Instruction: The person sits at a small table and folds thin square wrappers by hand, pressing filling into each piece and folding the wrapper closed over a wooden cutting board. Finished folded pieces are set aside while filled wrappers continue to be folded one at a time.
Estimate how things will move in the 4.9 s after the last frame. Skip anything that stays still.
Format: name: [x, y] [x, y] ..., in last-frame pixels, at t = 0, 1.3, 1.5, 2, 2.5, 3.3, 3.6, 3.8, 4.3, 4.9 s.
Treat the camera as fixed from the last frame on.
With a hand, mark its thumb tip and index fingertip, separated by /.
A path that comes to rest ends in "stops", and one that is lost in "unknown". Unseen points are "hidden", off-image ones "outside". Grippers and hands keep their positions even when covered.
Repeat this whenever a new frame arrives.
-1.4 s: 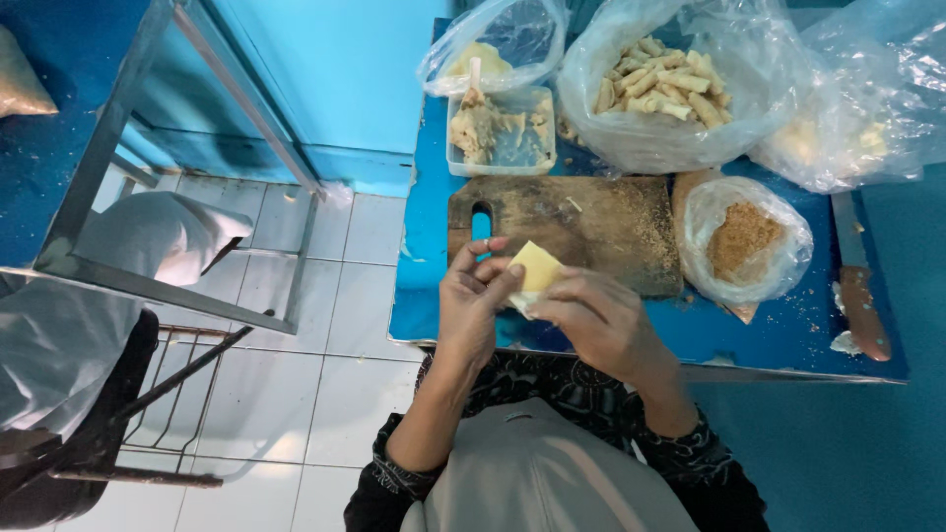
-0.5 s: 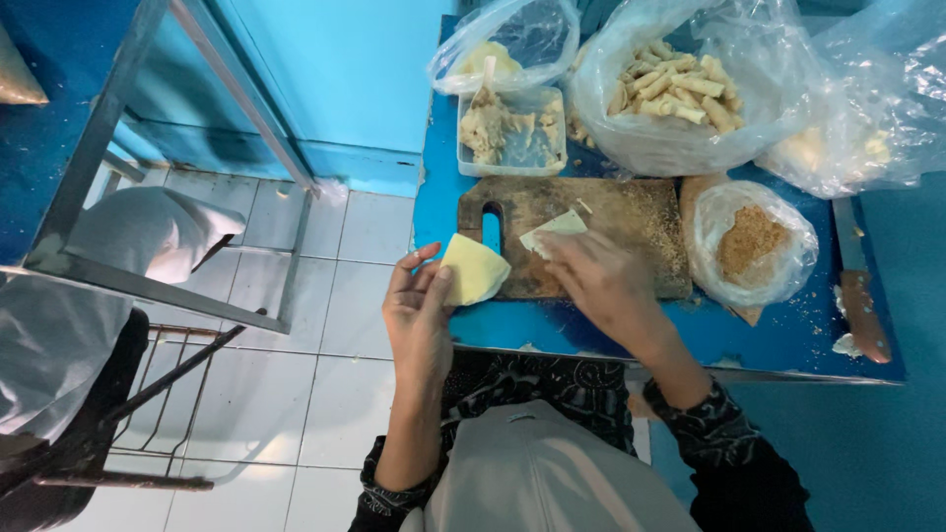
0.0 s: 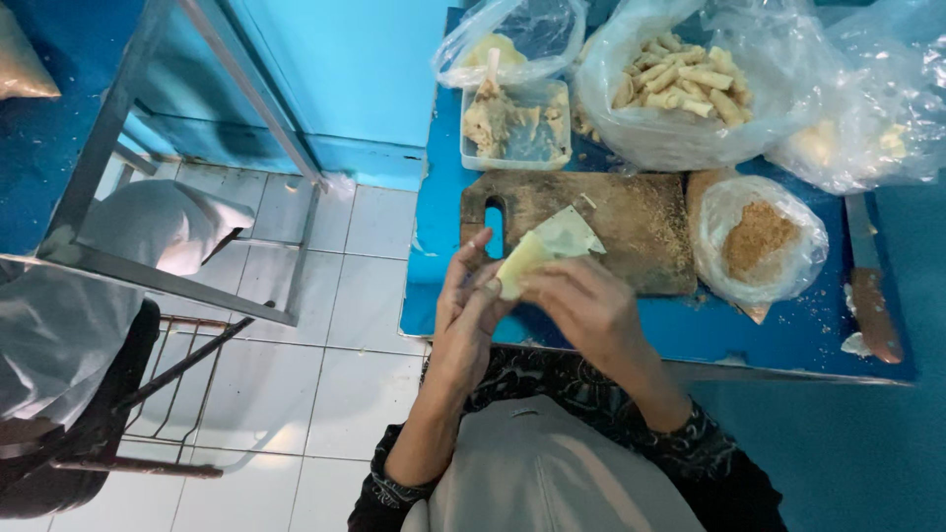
stack of pale yellow wrappers: [522, 266] [550, 292] [550, 275] [483, 279] [498, 278] [538, 292] [534, 290] [528, 297] [463, 290] [442, 296]
thin pale yellow wrapper: hidden [558, 280] [553, 273] [607, 214] [564, 246] stops
thin pale yellow wrapper: hidden hidden hidden hidden hidden [560, 295] [546, 290] [566, 299] [617, 224] [575, 273]
left hand: [496, 281]/[488, 234] [547, 292]/[539, 279] [546, 293]/[537, 286] [470, 280]/[454, 278] [486, 283]/[479, 262] [533, 303]/[531, 280] [532, 304]/[528, 289] [511, 294]/[509, 283] [445, 292]/[446, 260] [537, 284]/[536, 255]
right hand: [541, 298]/[540, 283] [571, 282]/[579, 259] [563, 293]/[574, 264] [607, 235]/[623, 219] [569, 275]/[583, 242] [570, 297]/[589, 260] [549, 310]/[580, 258] [594, 292]/[599, 247] [612, 258]/[647, 233] [592, 279]/[643, 219]

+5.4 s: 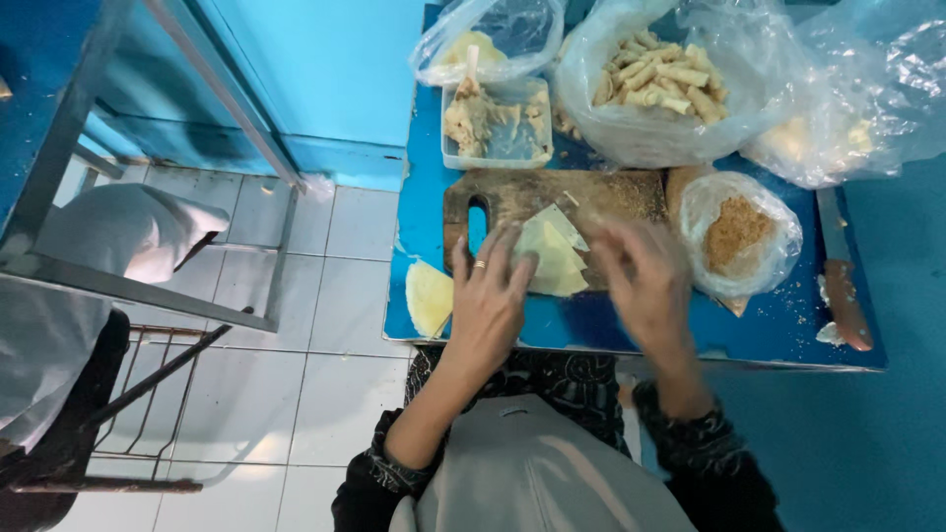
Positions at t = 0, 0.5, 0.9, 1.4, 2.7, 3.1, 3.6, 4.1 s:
left hand: [514, 281]/[522, 261] [516, 292]/[522, 261] [515, 288]/[521, 262] [516, 292]/[521, 260] [507, 285]/[511, 264] [512, 282]/[506, 272] stops
right hand: [594, 244]/[602, 217] [507, 110]/[515, 97] [523, 135]/[519, 133] [577, 261]/[540, 225] [736, 251]/[732, 205] [712, 267]/[723, 224] [650, 248]/[686, 218] [548, 278]/[554, 256]

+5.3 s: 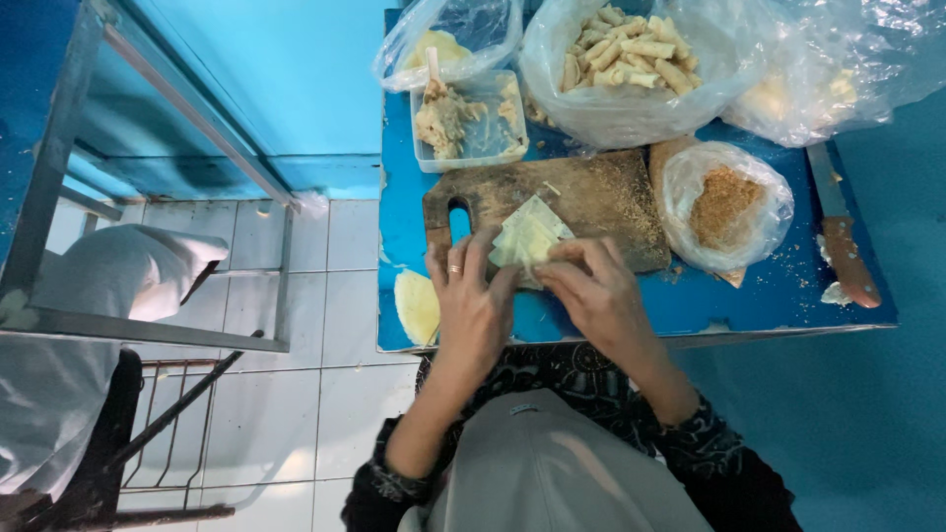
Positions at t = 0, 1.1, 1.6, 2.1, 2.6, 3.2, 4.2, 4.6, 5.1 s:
thin pale yellow wrapper: [526, 256] [535, 238] [535, 239] [534, 230] [535, 221] [664, 22] hidden hidden hidden
left hand: [513, 282]/[513, 268] [517, 254]/[509, 246] [510, 255]/[508, 246] [517, 231]/[511, 220] [499, 257]/[481, 245] [512, 255]/[507, 243] [519, 279]/[516, 269] [508, 279]/[507, 266] [516, 280]/[515, 268]
right hand: [543, 282]/[542, 266] [545, 256]/[552, 245] [549, 250]/[559, 241] [548, 245]/[556, 231] [558, 198]/[568, 186] [649, 40]/outside [715, 216]/[735, 202] [546, 269]/[555, 252] [582, 270]/[593, 252]

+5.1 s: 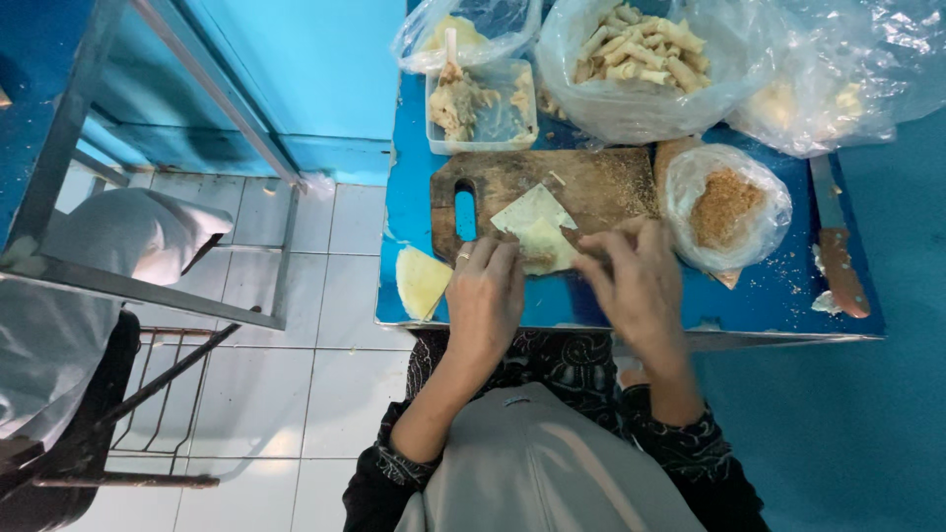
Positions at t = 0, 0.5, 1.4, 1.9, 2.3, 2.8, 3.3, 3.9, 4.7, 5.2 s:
thin pale yellow wrapper: [542, 247] [544, 245] [544, 239] [548, 232] [546, 233] [546, 229] [545, 210] [534, 227] [696, 27] hidden
left hand: [514, 262]/[514, 250] [527, 261]/[533, 235] [512, 279]/[524, 258] [525, 254]/[518, 248] [520, 252]/[511, 247] [518, 244]/[514, 240] [525, 224]/[515, 205] [507, 212]/[498, 185] [537, 240]/[535, 236] [498, 225]/[491, 211]
right hand: [579, 257]/[591, 241] [569, 255]/[573, 244] [553, 288]/[561, 261] [549, 259]/[563, 247] [557, 254]/[567, 241] [557, 250]/[565, 237] [558, 221]/[571, 212] [551, 234]/[549, 219] [690, 21]/outside [695, 225]/[705, 206]

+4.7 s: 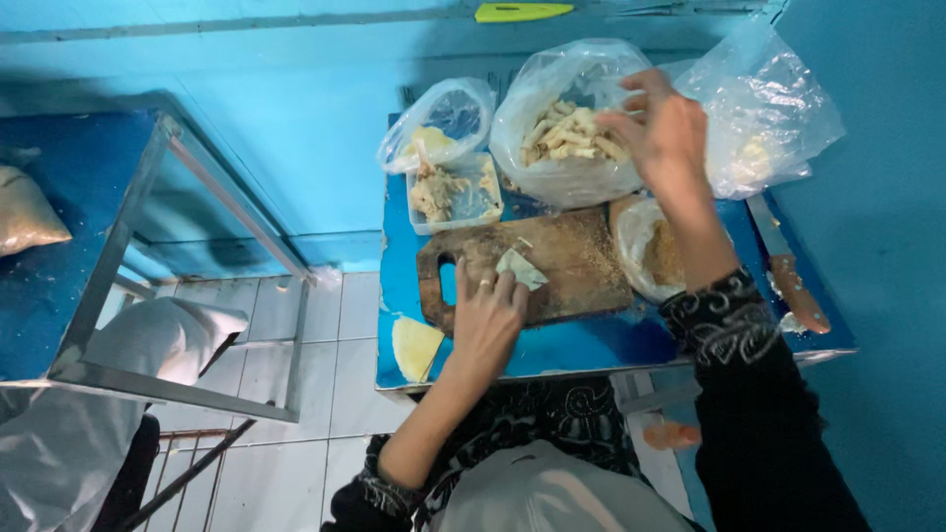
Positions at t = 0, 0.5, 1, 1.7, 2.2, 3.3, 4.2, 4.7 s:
left hand: [515, 301]/[513, 298] [479, 292]/[472, 281] [489, 294]/[482, 284] [493, 294]/[483, 274] [503, 289]/[502, 266] [505, 291]/[502, 285] [509, 288]/[507, 279] [513, 298]/[515, 285]
right hand: [604, 115]/[629, 85] [652, 271]/[656, 254] [658, 250]/[679, 238] [536, 279]/[545, 262] [532, 275]/[538, 266] [544, 274]/[538, 258] [531, 280]/[530, 266] [532, 279]/[537, 264]

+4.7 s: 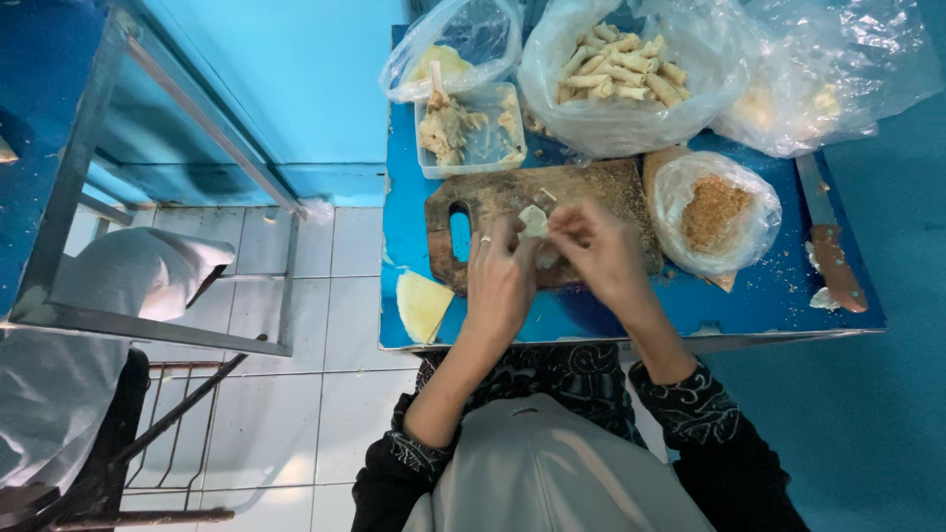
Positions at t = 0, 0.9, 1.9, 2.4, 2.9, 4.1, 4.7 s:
left hand: [532, 257]/[535, 242] [526, 256]/[530, 245] [527, 253]/[528, 246] [533, 247]/[530, 240] [526, 256]/[523, 244] [512, 252]/[516, 240] [520, 224]/[513, 216]
right hand: [553, 235]/[559, 218] [572, 249]/[565, 230] [563, 257]/[556, 246] [552, 238]/[550, 226] [547, 237]/[548, 226] [547, 241]/[551, 230] [542, 226]/[544, 211]

